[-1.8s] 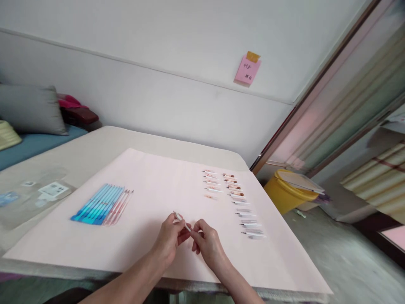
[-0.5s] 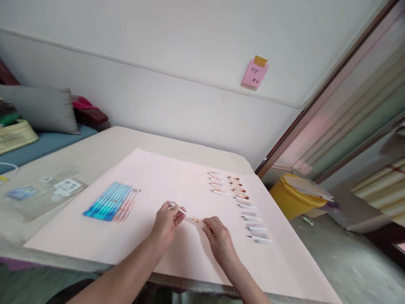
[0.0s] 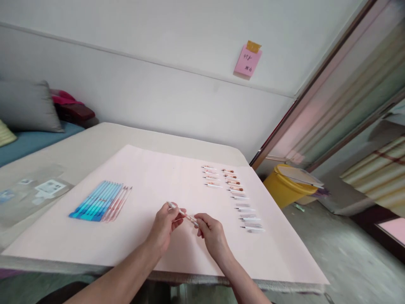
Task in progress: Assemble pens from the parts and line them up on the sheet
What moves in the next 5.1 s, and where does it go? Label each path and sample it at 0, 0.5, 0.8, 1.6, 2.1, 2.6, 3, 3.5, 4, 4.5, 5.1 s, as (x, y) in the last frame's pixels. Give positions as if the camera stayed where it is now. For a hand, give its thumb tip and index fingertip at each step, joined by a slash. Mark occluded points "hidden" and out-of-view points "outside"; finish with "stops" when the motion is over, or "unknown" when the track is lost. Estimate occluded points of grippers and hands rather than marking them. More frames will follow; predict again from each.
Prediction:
orange-patterned pen barrel: (194, 222) (189, 223) (192, 223) (190, 222) (191, 223) (193, 224) (193, 224) (189, 221) (187, 221) (185, 222) (187, 224)
left hand: (180, 206)/(178, 208) (177, 206)/(175, 209) (180, 206)/(177, 208) (181, 206)/(181, 208) (182, 207)/(181, 209) (181, 207)/(181, 210) (182, 207)/(182, 210) (181, 205)/(181, 210) (179, 204)/(178, 202) (178, 204)/(173, 199) (179, 205)/(174, 200)
right hand: (199, 219)/(193, 220) (197, 230)/(188, 222) (198, 229)/(190, 221) (194, 224)/(190, 224) (196, 223)/(193, 218) (194, 226)/(194, 218) (194, 225)/(194, 220) (193, 222)/(189, 229) stops

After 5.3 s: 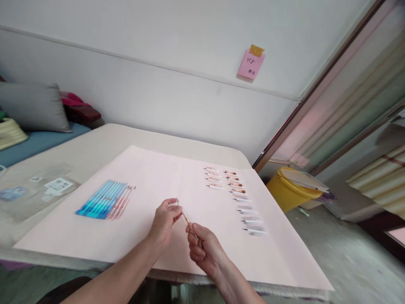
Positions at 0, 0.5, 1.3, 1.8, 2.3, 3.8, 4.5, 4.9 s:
white pen body with tip: (183, 211) (169, 211) (133, 205) (132, 197) stops
orange-patterned pen barrel: (192, 229) (168, 230) (126, 212) stops
white pen body with tip: (215, 187) (215, 187) (215, 187) (215, 187) (215, 187) (193, 214) (195, 215) (196, 217)
left hand: (183, 206)/(178, 201) (171, 205)/(172, 201) (162, 219)/(165, 210) (143, 207)/(149, 204) (173, 224)/(177, 219) (173, 224)/(178, 219) (187, 221)/(186, 222) (176, 208)/(177, 208)
right hand: (194, 222)/(190, 229) (194, 221)/(188, 228) (195, 221)/(191, 225) (195, 222)/(193, 224) (200, 216)/(198, 220) (202, 218)/(200, 219) (193, 227)/(193, 230) (206, 224)/(204, 224)

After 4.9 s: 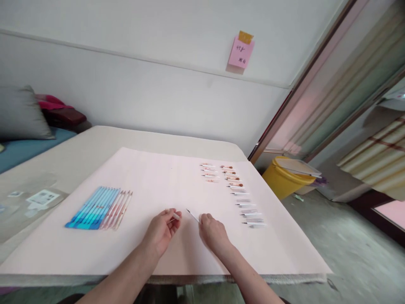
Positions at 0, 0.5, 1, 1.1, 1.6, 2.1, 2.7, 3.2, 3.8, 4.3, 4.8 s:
white pen body with tip: (194, 217) (184, 223) (183, 222) (183, 222) (183, 221) (182, 221) (175, 214) (168, 208) (173, 213) (183, 218) (181, 217)
orange-patterned pen barrel: (211, 181) (211, 181) (211, 181) (211, 181) (211, 181) (211, 181) (210, 181) (197, 199) (188, 223) (192, 227) (190, 227)
left hand: (173, 211)/(174, 210) (169, 205)/(168, 207) (174, 206)/(173, 209) (174, 207)/(172, 209) (182, 212)/(182, 215) (182, 211)/(181, 215) (172, 202)/(169, 207) (165, 198)/(162, 201) (172, 202)/(169, 206) (179, 207)/(180, 211) (179, 206)/(181, 211)
right hand: (206, 223)/(203, 223) (196, 229)/(194, 232) (196, 228)/(195, 231) (197, 228)/(195, 231) (196, 228)/(192, 233) (196, 229)/(192, 232) (216, 186)/(213, 181) (205, 202)/(203, 205) (196, 226)/(194, 231) (195, 227)/(193, 234) (194, 231)/(188, 235)

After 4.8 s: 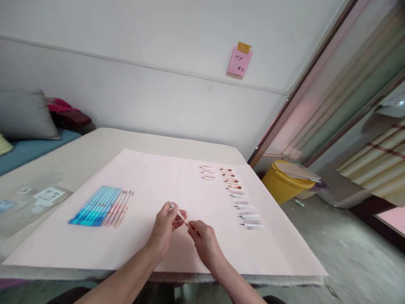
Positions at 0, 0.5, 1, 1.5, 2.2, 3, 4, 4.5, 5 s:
white pen body with tip: (180, 215) (181, 213) (179, 214) (178, 212) (178, 211) (178, 213) (178, 210) (158, 206) (139, 202)
orange-patterned pen barrel: (188, 225) (189, 224) (187, 225) (187, 225) (186, 225) (185, 225) (182, 237) (151, 226) (126, 218)
left hand: (177, 205)/(179, 209) (179, 205)/(182, 208) (180, 210)/(178, 204) (179, 208)/(178, 201) (179, 208)/(174, 200) (178, 206)/(172, 199) (178, 204)/(176, 195) (150, 200)/(150, 194) (174, 226)/(175, 218)
right hand: (191, 229)/(186, 233) (192, 228)/(189, 229) (190, 225)/(187, 235) (189, 226)/(188, 236) (189, 226)/(187, 235) (188, 226)/(186, 235) (183, 229)/(175, 236) (186, 228)/(183, 232) (186, 226)/(185, 229)

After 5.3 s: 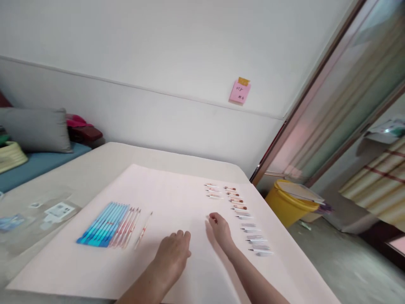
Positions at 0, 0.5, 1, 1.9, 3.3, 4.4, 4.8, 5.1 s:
white pen body with tip: (148, 220) (148, 220) (148, 220) (144, 214) (140, 218) stops
white pen body with tip: (213, 197) (213, 197) (203, 211) (196, 247) (202, 239) (188, 244) (189, 244) (192, 242)
left hand: (184, 251)/(187, 243) (183, 249)/(188, 241) (179, 249)/(185, 243) (152, 224)/(155, 223) (197, 246)/(195, 243) (175, 228)/(173, 227) (175, 225)/(174, 224) (189, 227)/(188, 229)

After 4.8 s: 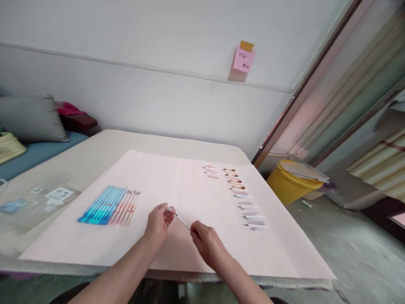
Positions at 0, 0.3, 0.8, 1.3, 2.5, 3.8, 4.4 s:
white pen body with tip: (182, 221) (185, 219) (188, 221) (180, 208) (175, 206) (184, 211) (183, 208)
orange-patterned pen barrel: (213, 177) (213, 177) (213, 177) (213, 177) (193, 214) (197, 219) (194, 217)
left hand: (169, 205)/(168, 205) (181, 206)/(181, 208) (188, 214)/(185, 216) (175, 201)/(172, 202) (172, 203)/(168, 204) (181, 205)/(179, 206) (182, 204)/(181, 204)
right hand: (195, 232)/(191, 234) (196, 229)/(194, 234) (194, 226)/(196, 233) (216, 189)/(214, 186) (202, 222)/(194, 222) (202, 223)/(197, 220) (201, 222)/(195, 224)

